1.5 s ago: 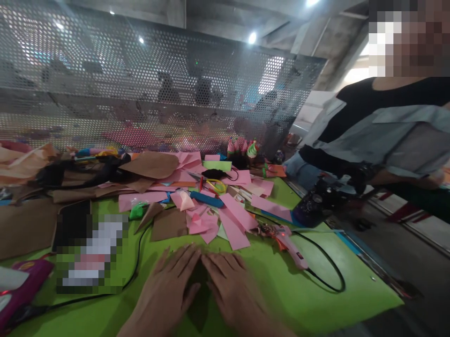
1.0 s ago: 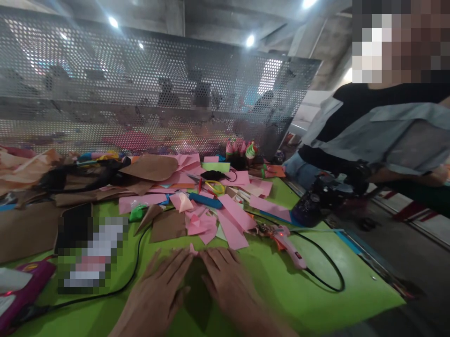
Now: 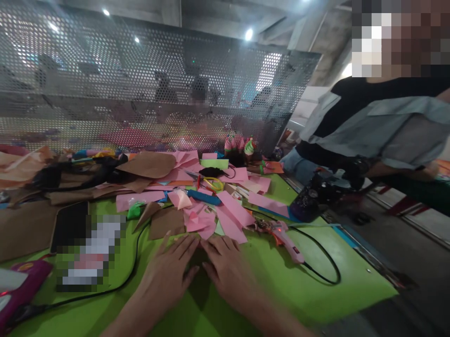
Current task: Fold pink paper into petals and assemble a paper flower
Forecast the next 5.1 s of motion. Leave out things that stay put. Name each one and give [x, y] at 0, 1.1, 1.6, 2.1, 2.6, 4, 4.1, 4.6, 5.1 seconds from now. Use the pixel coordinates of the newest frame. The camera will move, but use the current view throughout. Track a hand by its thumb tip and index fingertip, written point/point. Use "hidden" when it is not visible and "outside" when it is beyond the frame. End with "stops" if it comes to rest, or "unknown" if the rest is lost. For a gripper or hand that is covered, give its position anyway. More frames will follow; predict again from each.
right hand: [205, 262]/[200, 242] [211, 258]/[203, 243] [211, 259]/[201, 243] [212, 260]/[201, 245] [212, 258]/[202, 243] [214, 254]/[202, 243] stops

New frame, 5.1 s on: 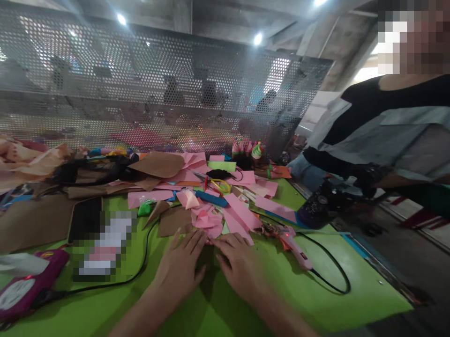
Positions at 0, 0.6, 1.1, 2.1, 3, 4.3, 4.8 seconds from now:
folded pink paper petal: [210, 242] [209, 246] [210, 242] [208, 245] [210, 244] [202, 242] [205, 250]
left hand: [200, 267]/[207, 240] [199, 271]/[208, 241] [201, 270]/[207, 240] [201, 271]/[208, 241] [201, 272]/[207, 242] [193, 249]/[199, 228] [189, 250]/[204, 245]
right hand: [220, 255]/[209, 243] [219, 259]/[207, 245] [219, 258]/[209, 245] [218, 259]/[207, 246] [218, 260]/[208, 247] [219, 254]/[216, 253] [221, 252]/[214, 248]

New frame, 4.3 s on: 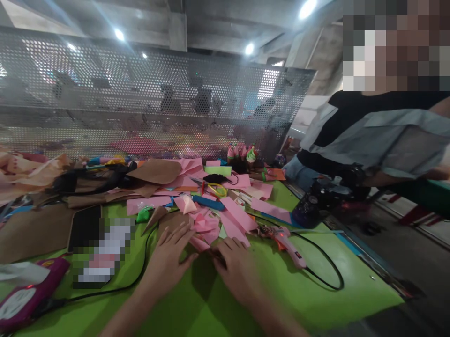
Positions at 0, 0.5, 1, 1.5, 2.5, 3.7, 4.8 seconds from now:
folded pink paper petal: [200, 244] [203, 252] [199, 237] [200, 224] [208, 221] stops
left hand: [191, 251]/[197, 231] [188, 253]/[202, 247] [181, 244]/[184, 247] [190, 225]/[190, 222] [199, 223]/[205, 221] [198, 230]/[206, 226] [197, 231]/[206, 225]
right hand: [217, 256]/[214, 255] [219, 253]/[211, 250] [224, 232]/[216, 229] [216, 222]/[211, 223] [217, 225]/[211, 217] [211, 226]/[207, 215] [212, 224]/[208, 214]

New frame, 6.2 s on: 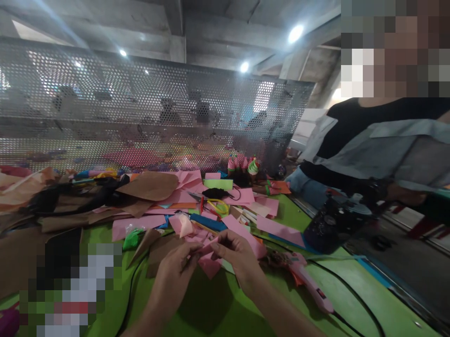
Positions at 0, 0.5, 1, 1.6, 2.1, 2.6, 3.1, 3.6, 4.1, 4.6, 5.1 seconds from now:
folded pink paper petal: [206, 248] [207, 247] [206, 251] [203, 243] [193, 247] [203, 259] [212, 248] stops
left hand: [198, 254]/[203, 250] [199, 254]/[203, 249] [197, 253]/[203, 250] [195, 245]/[192, 236] [200, 251]/[194, 252] [200, 272]/[205, 241] [201, 258]/[205, 260] [197, 260]/[202, 266] [201, 259]/[201, 271] [201, 257]/[202, 267] [200, 257]/[202, 267]
right hand: [211, 242]/[214, 244] [211, 245]/[215, 243] [211, 245]/[216, 245] [214, 250]/[212, 255] [200, 274]/[191, 273] [203, 273]/[205, 257] [214, 246]/[214, 242] [216, 240]/[216, 242] [219, 239]/[220, 241] stops

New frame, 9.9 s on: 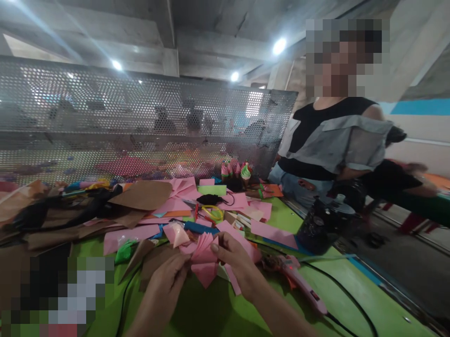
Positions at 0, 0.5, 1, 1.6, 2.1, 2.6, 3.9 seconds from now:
folded pink paper petal: [204, 256] [207, 253] [196, 256] [201, 260] [200, 264] [199, 268] [200, 268]
left hand: [188, 263]/[194, 269] [193, 264]/[202, 268] [191, 256]/[195, 247] [193, 260]/[191, 255] [192, 256]/[190, 258] [189, 253]/[187, 256] [195, 257]/[199, 256]
right hand: [210, 244]/[212, 245] [204, 247]/[207, 249] [201, 263]/[202, 250] [203, 253]/[210, 253] [204, 251]/[213, 255] [200, 258]/[206, 262] [200, 256]/[207, 262]

